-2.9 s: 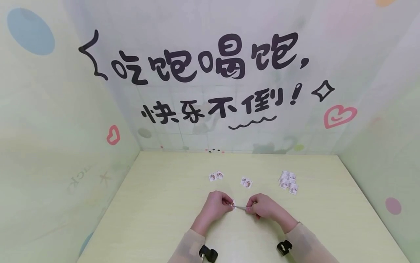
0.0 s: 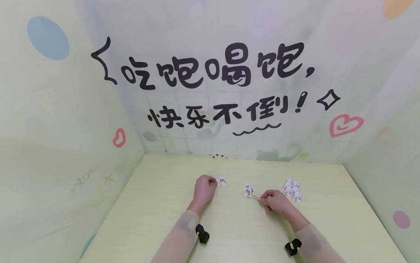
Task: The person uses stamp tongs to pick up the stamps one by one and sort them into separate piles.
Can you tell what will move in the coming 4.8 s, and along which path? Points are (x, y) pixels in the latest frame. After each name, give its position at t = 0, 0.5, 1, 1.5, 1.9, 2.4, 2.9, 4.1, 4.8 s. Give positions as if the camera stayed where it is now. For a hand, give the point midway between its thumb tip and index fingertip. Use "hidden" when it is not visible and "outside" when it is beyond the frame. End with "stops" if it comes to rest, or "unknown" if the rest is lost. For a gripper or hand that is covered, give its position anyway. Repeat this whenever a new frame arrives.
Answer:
metal stamp tongs: (260, 199) (260, 200) (260, 202) (262, 202) (262, 195) (234, 191) (227, 186) stops
right hand: (254, 200) (253, 201) (253, 202) (257, 204) (254, 198) (228, 193) (220, 188) stops

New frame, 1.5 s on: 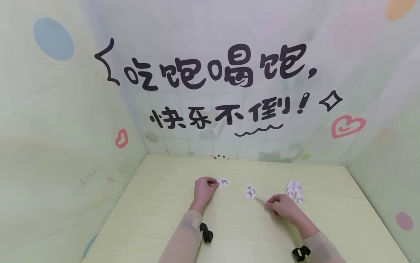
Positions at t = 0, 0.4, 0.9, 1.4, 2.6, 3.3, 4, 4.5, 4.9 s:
metal stamp tongs: (264, 203) (264, 196) (236, 192) (229, 187) (228, 186) (227, 186) (233, 204) stops
small white printed stamp: (217, 183) (217, 183) (218, 184) (218, 184) (218, 183) (218, 184) (223, 199) stops
left hand: (212, 182) (211, 183) (211, 183) (211, 183) (211, 183) (211, 183) (216, 199) stops
right hand: (259, 205) (256, 199) (230, 194) (222, 188) (220, 187) (220, 188) (226, 205) (227, 207) (228, 209)

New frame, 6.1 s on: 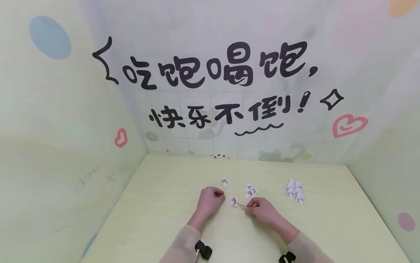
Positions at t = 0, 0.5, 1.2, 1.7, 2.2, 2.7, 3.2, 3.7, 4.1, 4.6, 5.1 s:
metal stamp tongs: (245, 207) (263, 204) (267, 202) (268, 202) (269, 202) (270, 203) (270, 204) (269, 194) (244, 183) (237, 181) (237, 182)
small white printed stamp: (234, 201) (252, 196) (257, 198) stops
left hand: (218, 195) (218, 183) stops
right hand: (240, 209) (257, 205) (262, 204) (263, 204) (264, 205) (265, 206) (265, 205) (262, 196) (238, 185) (231, 183) (231, 183)

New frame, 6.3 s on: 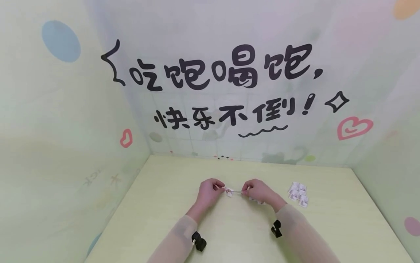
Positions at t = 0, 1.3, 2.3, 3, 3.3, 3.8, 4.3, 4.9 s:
metal stamp tongs: (241, 193) (244, 205) (244, 212) (244, 213) (244, 213) (245, 213) (248, 211) (271, 200)
small white printed stamp: (229, 192) (234, 207) (232, 208) (232, 208) (232, 208) (232, 207) (236, 205) (260, 195)
left hand: (218, 188) (224, 205) (224, 207) (224, 207) (224, 207) (224, 206) (227, 202) (240, 198)
right hand: (236, 193) (241, 205) (239, 212) (239, 214) (239, 214) (240, 214) (243, 211) (262, 201)

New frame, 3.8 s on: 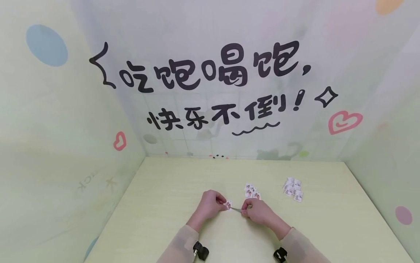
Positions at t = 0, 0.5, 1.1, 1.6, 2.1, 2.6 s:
metal stamp tongs: (240, 210) (243, 208) (266, 196) (268, 195) (274, 197) (310, 199)
small white printed stamp: (228, 205) (231, 203) (255, 192) stops
left hand: (220, 205) (223, 201) (235, 196) (234, 195) (229, 195) (207, 190)
right hand: (235, 212) (238, 209) (257, 198) (262, 197) (269, 199) (301, 200)

